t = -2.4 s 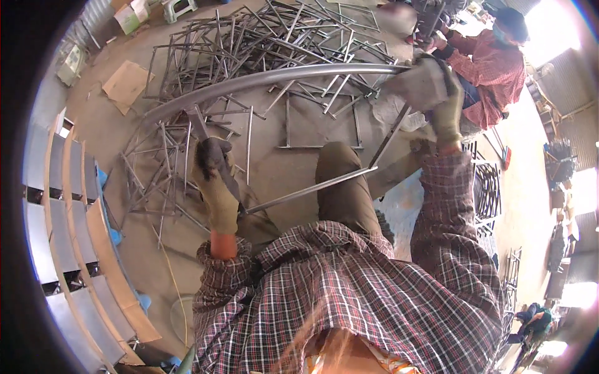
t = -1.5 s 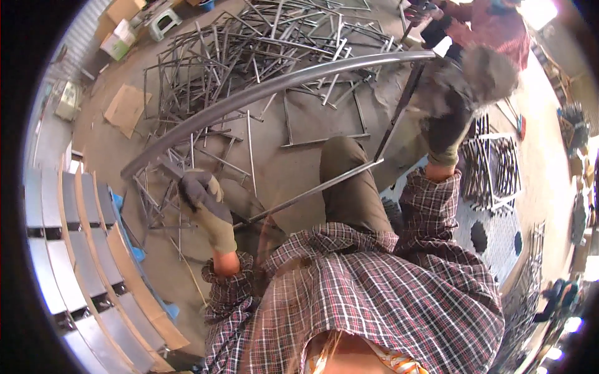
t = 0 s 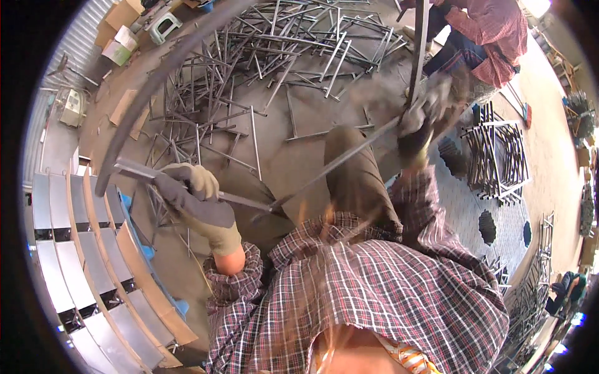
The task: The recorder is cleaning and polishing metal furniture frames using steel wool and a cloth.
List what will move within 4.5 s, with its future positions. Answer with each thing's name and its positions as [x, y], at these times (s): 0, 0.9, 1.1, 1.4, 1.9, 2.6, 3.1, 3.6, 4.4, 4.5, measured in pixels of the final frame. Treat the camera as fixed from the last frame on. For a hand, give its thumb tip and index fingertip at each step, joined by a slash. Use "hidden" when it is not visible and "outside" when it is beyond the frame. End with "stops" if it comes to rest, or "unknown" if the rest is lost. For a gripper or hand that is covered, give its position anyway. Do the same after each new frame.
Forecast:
gray cloth rag: [438, 96] outside outside outside [118, 125] [376, 16] [472, 58] [387, 132] [423, 104] [422, 106]
metal tube frame: [267, 108] [247, 81] [254, 77] [274, 78] [274, 119] [267, 119] [299, 105] [305, 111] [282, 125] [292, 120]
left hand: [165, 178]/[192, 174] [200, 101]/[183, 89] [188, 115]/[178, 110] [187, 137]/[185, 126] [205, 177]/[203, 166] [148, 168]/[127, 160] [286, 69]/[265, 60] [299, 62]/[277, 53] [277, 72]/[267, 54] [279, 72]/[272, 55]

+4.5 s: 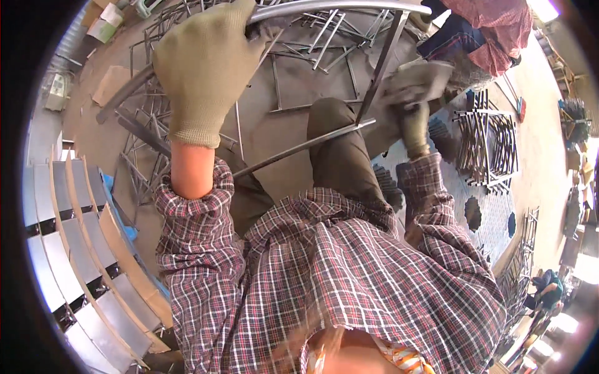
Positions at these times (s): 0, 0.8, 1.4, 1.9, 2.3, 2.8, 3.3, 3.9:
gray cloth rag: [416, 82] [412, 84] [523, 41] [489, 11] [410, 81] outside outside [425, 51]
metal tube frame: [267, 86] [281, 60] [331, 0] [298, 63] [267, 71] [266, 78] [279, 62] [280, 92]
left hand: [255, 33]/[248, 14] [260, 11]/[226, 1] [195, 61]/[195, 55] [214, 107]/[212, 91] [197, 108]/[199, 98] [199, 105]/[201, 95] [192, 111]/[189, 96] [179, 106]/[182, 95]
right hand: [388, 109]/[388, 94] [413, 94]/[408, 80] [524, 35]/[532, 31] [465, 21]/[462, 11] [410, 68]/[403, 59] outside [429, 2]/outside [414, 83]/[416, 73]

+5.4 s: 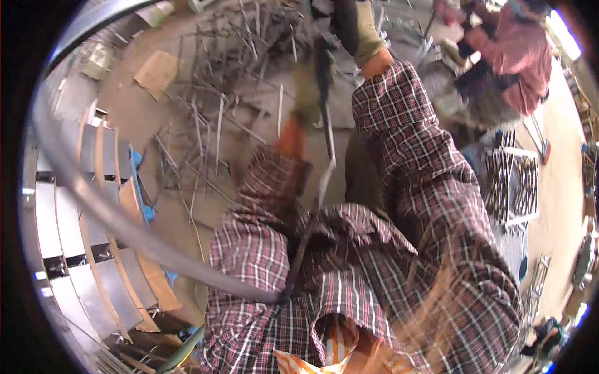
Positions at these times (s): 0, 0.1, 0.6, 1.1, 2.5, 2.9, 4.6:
gray cloth rag: [328, 7] [309, 32] [423, 57] [334, 96] [407, 150] [455, 283] [403, 178]
metal tube frame: [187, 131] [179, 147] [205, 111] [244, 110] [379, 54] [489, 249] hidden
left hand: [314, 51]/[327, 51] [288, 48]/[300, 46] [283, 17]/[322, 27] [311, 46]/[318, 59] [297, 8]/[302, 13] [430, 110]/[435, 111] [305, 114]/[303, 104]
right hand: [322, 12]/outside [315, 48]/[311, 34] [410, 66]/[410, 57] [334, 125]/[334, 91] [388, 173]/[394, 158] [461, 292]/[468, 292] [376, 195]/[392, 176]

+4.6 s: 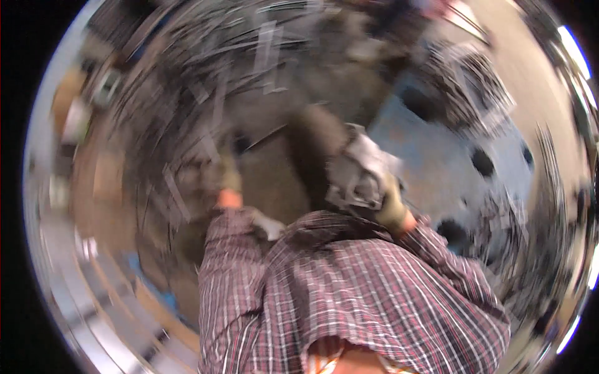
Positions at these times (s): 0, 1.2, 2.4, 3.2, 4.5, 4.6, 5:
gray cloth rag: [360, 170] [379, 169] [249, 111] [244, 93] outside outside [422, 88]
metal tube frame: hidden [126, 210] [214, 164] [209, 161] [194, 85] [193, 71] [180, 68]
left hand: [225, 161]/[217, 152] [147, 233]/[148, 240] [187, 192]/[183, 188] [185, 181]/[170, 172] [154, 171]/[154, 165] [151, 167]/[152, 163] [145, 180]/[150, 178]
right hand: [344, 205]/[348, 177] [363, 192]/[363, 176] [252, 114]/[244, 92] [248, 113]/[249, 92] outside outside [432, 45]/[422, 34]

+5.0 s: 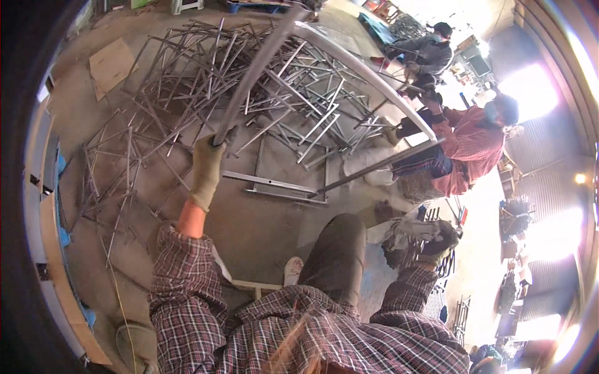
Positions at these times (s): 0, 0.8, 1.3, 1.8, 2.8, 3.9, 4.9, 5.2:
gray cloth rag: [415, 236] [378, 161] [374, 152] [382, 154] [344, 165] [374, 176] [367, 144] [360, 136]
metal tube frame: [323, 117] [325, 126] [314, 120] [314, 128] [377, 96] [354, 115] [256, 128] [246, 124]
left hand: [224, 141]/[225, 142] [236, 134]/[243, 138] [243, 146]/[246, 156] [247, 134]/[256, 137] [319, 76]/[310, 40] [278, 112]/[279, 86] [220, 163]/[227, 163] [220, 165]/[229, 165]
right hand: [436, 218]/[435, 209] [387, 151]/[401, 138] [387, 139]/[387, 134] [391, 150]/[393, 142] [356, 167]/[363, 161] [374, 171]/[382, 164] [353, 156]/[364, 128] [347, 152]/[355, 120]

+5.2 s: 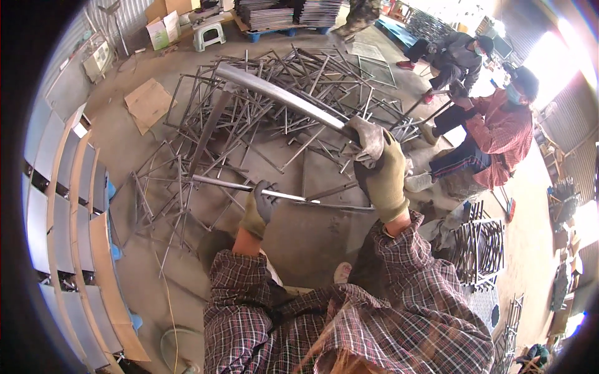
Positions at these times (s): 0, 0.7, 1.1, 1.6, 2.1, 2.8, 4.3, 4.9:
gray cloth rag: [367, 140] [362, 142] [360, 142] [357, 143] [394, 131] [353, 212] [372, 191] [381, 145]
metal tube frame: [276, 145] [271, 149] [272, 146] [275, 147] [288, 129] [310, 193] [312, 186] [307, 146]
left hand: [260, 182]/[269, 183] [258, 183]/[262, 185] [258, 181]/[262, 183] [262, 180]/[267, 180] [224, 177]/[246, 159] [285, 183]/[281, 179] [269, 179]/[267, 178] [249, 167]/[255, 165]
right hand: [360, 156]/[359, 128] [352, 161]/[356, 132] [352, 162]/[352, 132] [350, 162]/[350, 133] [396, 119]/[388, 94] [353, 207]/[355, 199] [367, 189]/[371, 181] [380, 147]/[388, 126]

